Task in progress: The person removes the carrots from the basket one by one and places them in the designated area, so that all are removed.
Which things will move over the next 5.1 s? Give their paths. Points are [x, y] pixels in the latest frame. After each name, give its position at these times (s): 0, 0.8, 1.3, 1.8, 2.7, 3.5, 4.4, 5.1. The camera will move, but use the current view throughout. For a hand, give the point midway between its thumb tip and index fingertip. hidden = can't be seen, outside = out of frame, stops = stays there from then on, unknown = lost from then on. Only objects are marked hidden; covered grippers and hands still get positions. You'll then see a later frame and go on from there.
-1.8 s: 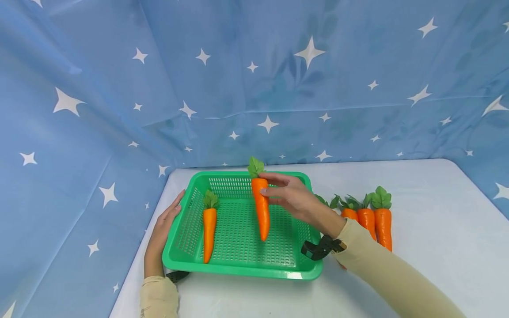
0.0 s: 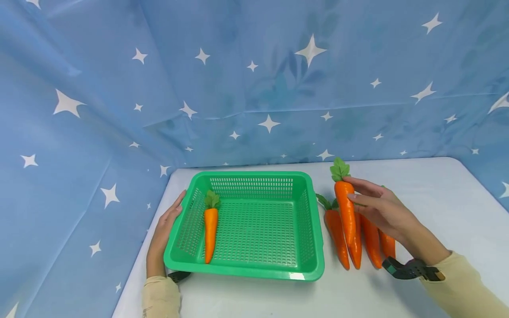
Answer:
orange toy carrot with broad green leaves: [347, 207] [383, 218] [403, 221] [407, 228] [402, 232] [405, 234] stops
right hand: [351, 189] [392, 196] [411, 201] [408, 211] [409, 213] [421, 203] [428, 186] [390, 174]

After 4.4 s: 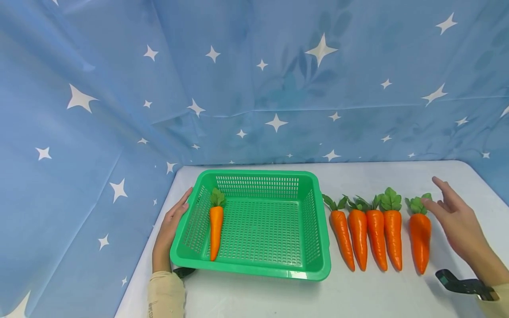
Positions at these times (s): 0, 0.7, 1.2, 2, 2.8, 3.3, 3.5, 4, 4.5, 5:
right hand: [437, 189] [398, 176] [367, 167] [328, 158] [286, 159] [260, 167] [249, 171] [235, 185] [229, 199] [223, 208]

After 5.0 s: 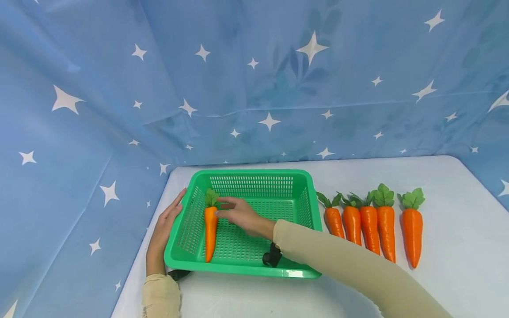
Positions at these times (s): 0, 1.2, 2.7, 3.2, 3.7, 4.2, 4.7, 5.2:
lighter orange toy carrot with small leaves: [211, 228] [209, 228] [208, 226] [206, 224] [206, 220] [214, 215] [222, 210] [236, 203]
right hand: [218, 208] [208, 212] [207, 210] [206, 207] [206, 203] [213, 197] [221, 192] [236, 184]

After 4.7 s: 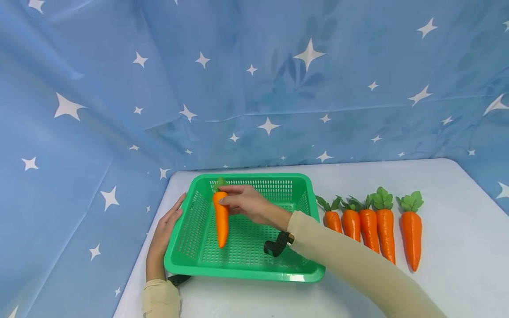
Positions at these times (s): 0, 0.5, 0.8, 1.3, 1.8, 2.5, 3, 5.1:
lighter orange toy carrot with small leaves: [222, 214] [236, 207] [248, 203] [265, 198] [284, 197] [315, 201] [344, 206] hidden
right hand: [221, 197] [236, 189] [249, 185] [266, 179] [287, 177] [318, 179] [347, 185] unknown

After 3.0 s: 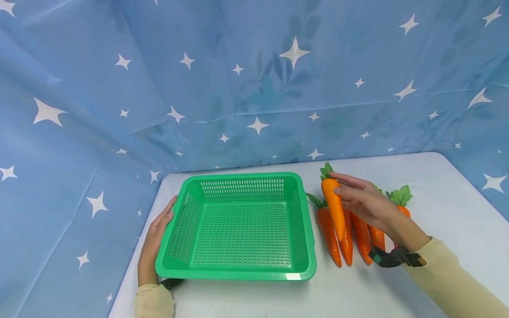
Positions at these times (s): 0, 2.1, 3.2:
lighter orange toy carrot with small leaves: [334, 203] hidden [406, 226]

